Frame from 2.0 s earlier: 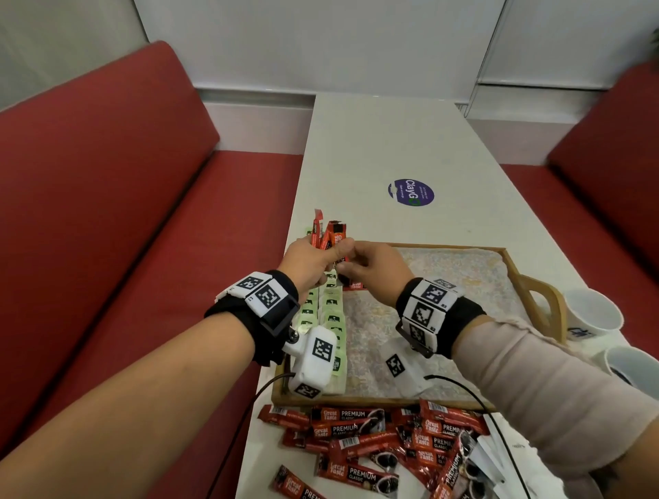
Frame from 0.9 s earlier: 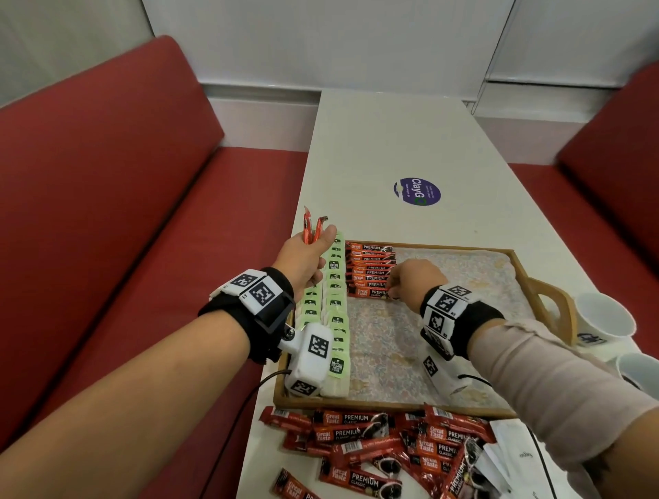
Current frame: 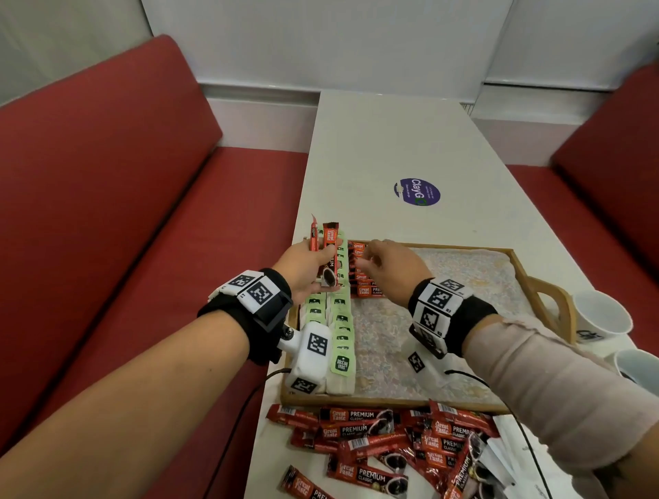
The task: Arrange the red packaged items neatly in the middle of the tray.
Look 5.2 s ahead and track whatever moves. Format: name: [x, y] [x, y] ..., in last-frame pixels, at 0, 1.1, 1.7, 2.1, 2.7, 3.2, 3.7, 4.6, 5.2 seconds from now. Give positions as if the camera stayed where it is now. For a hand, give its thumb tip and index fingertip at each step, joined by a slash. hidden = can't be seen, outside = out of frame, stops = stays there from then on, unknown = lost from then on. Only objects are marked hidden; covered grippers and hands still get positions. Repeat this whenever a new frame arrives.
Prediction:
red coffee sachet: [329, 252] [374, 295] [372, 300] [369, 300] [375, 300] stops
red coffee sachet: [314, 235] [312, 229] [317, 234] [325, 255] [352, 268] [354, 273] [372, 274] [380, 306] [372, 302]
left hand: [334, 247]/[343, 241] [329, 237]/[339, 238] [333, 240]/[334, 252] [332, 239]/[344, 251] [354, 249]/[351, 255] [361, 254]/[365, 255] [365, 293]/[366, 277] [358, 301]/[370, 299] [359, 314]/[360, 305]
right hand: [355, 259]/[364, 261] [401, 298]/[396, 293] [392, 297]/[393, 288] [376, 294]/[385, 279] [349, 288]/[343, 271] [374, 238]/[368, 245] [390, 269]/[388, 267] [403, 306]/[406, 302] [392, 308]/[399, 301]

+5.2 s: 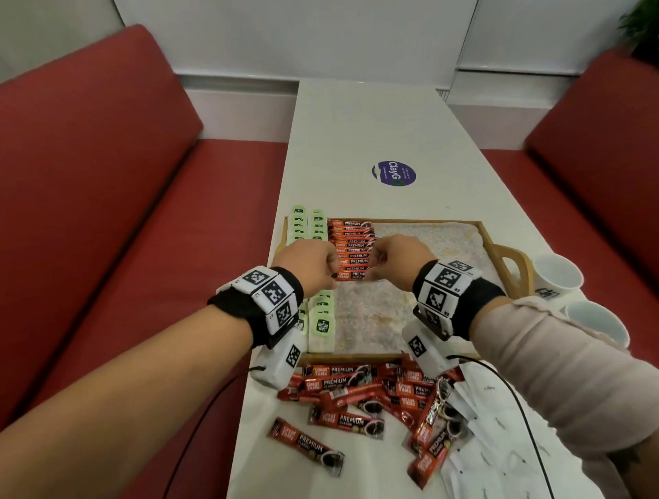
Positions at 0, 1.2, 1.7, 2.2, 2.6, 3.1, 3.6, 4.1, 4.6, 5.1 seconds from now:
red coffee sachet: hidden hidden hidden [332, 326] [338, 296] [367, 276] [355, 280] [352, 282] [359, 282] [359, 282]
red coffee sachet: hidden hidden hidden [327, 345] [336, 329] [324, 283] [318, 262] [319, 263] [343, 266] [364, 288]
left hand: [335, 282]/[336, 273] [310, 379]/[324, 372] [320, 382]/[326, 368] [331, 357]/[326, 337] [324, 318]/[320, 320] [312, 271]/[310, 271] [311, 252]/[308, 250] [312, 254]/[308, 252] [340, 256]/[333, 252] [331, 264]/[336, 261]
right hand: [366, 276]/[372, 269] [340, 408]/[334, 366] [345, 397]/[345, 376] [332, 357]/[343, 343] [354, 318]/[348, 320] [388, 287]/[385, 279] [376, 278]/[376, 274] [365, 281]/[369, 270] [350, 276]/[354, 269] [388, 287]/[385, 281]

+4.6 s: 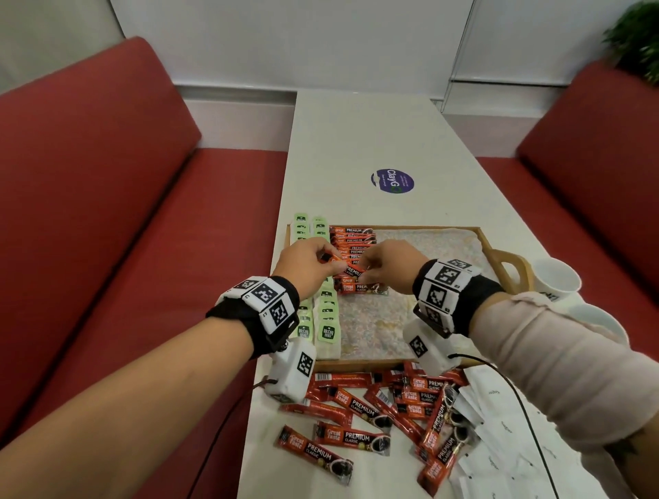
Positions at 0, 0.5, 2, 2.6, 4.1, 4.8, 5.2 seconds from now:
red coffee sachet: [349, 271] [368, 294] stops
red coffee sachet: hidden hidden hidden hidden hidden [326, 355] [326, 300]
left hand: [346, 261]/[339, 258] [337, 269]/[342, 267] [353, 290]/[357, 287] [321, 382]/[329, 374] [327, 427]/[328, 393] [322, 375]/[318, 379] [323, 316]/[317, 318]
right hand: [356, 280]/[360, 274] [393, 291]/[389, 285] [373, 293]/[378, 284] [332, 423]/[338, 395] [327, 418]/[329, 395] [340, 370]/[338, 337] [363, 324]/[367, 317]

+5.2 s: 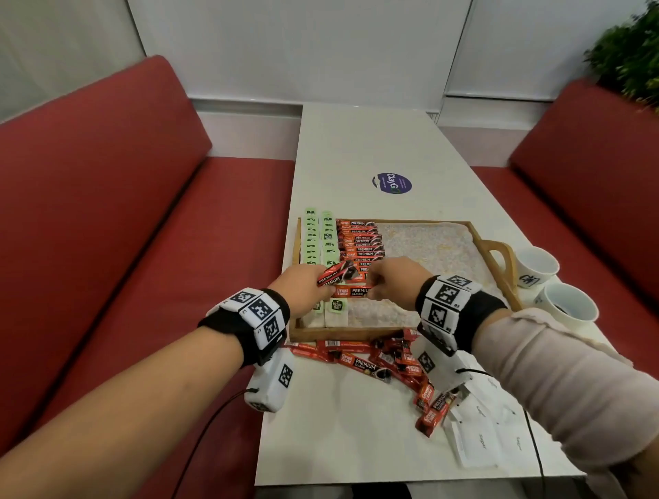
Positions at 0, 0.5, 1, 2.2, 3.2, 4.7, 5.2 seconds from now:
red coffee sachet: [352, 292] [370, 281] [366, 283] [373, 280] stops
red coffee sachet: [336, 273] [328, 233] [331, 234] [347, 245] [374, 287] stops
red coffee sachet: hidden hidden hidden hidden [354, 236] [374, 292] [374, 292]
left hand: [333, 287]/[329, 289] [334, 247]/[325, 243] [337, 248]/[328, 243] [352, 261]/[346, 257] [353, 237]/[343, 253] [355, 288]/[363, 283] [356, 284]/[363, 285]
right hand: [367, 293]/[371, 289] [392, 280]/[390, 276] [381, 278]/[385, 276] [357, 257]/[361, 239] [392, 283]/[393, 282] [391, 287]/[389, 285] [386, 288]/[392, 284]

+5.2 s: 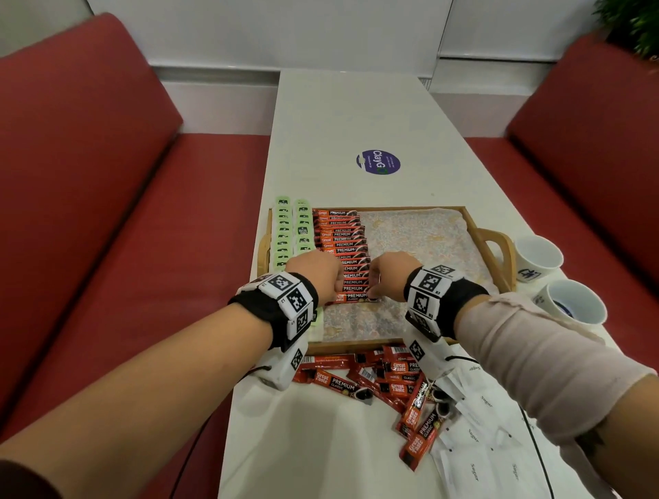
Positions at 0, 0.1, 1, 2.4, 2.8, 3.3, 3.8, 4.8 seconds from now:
red coffee sachet: hidden hidden hidden [308, 327] [306, 312] [325, 279] [347, 305] [338, 309]
red coffee sachet: hidden hidden hidden [274, 313] [258, 297] [289, 254] [296, 251] [297, 253]
left hand: [332, 289]/[340, 291] [334, 291]/[340, 289] [280, 363]/[298, 356] [299, 312]/[291, 314] [275, 263]/[286, 283] [325, 255]/[309, 265] [320, 255]/[311, 263] [313, 250]/[304, 267]
right hand: [368, 293]/[374, 288] [366, 290]/[372, 284] [333, 394]/[343, 368] [295, 323]/[306, 340] [297, 327]/[303, 302] [326, 281]/[323, 273] [363, 308]/[363, 298] [346, 311]/[349, 286]

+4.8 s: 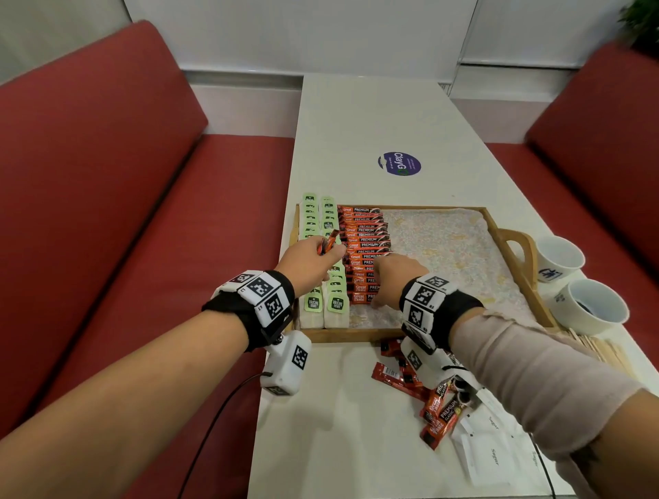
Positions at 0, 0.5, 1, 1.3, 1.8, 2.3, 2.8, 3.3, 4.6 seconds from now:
red coffee sachet: [331, 242] [337, 262] [358, 260] [371, 296] [374, 302] [373, 305] [377, 306] [385, 305] [385, 305]
red coffee sachet: hidden [323, 262] [321, 262] [312, 263] [316, 267] [325, 275] [337, 276] [373, 271] [385, 311]
left hand: [343, 241]/[334, 257] [342, 244]/[342, 249] [339, 233]/[339, 239] [324, 225]/[337, 228] [327, 231]/[345, 236] [340, 241]/[354, 248] [349, 241]/[354, 244] [384, 272]/[365, 254] [367, 310]/[371, 303]
right hand: [370, 301]/[374, 278] [341, 279]/[359, 267] [363, 270]/[373, 271] [392, 295]/[390, 291] [401, 301]/[398, 296] [394, 304]/[395, 295] [376, 301]/[387, 284] [371, 279]/[359, 243] [406, 307]/[404, 302]

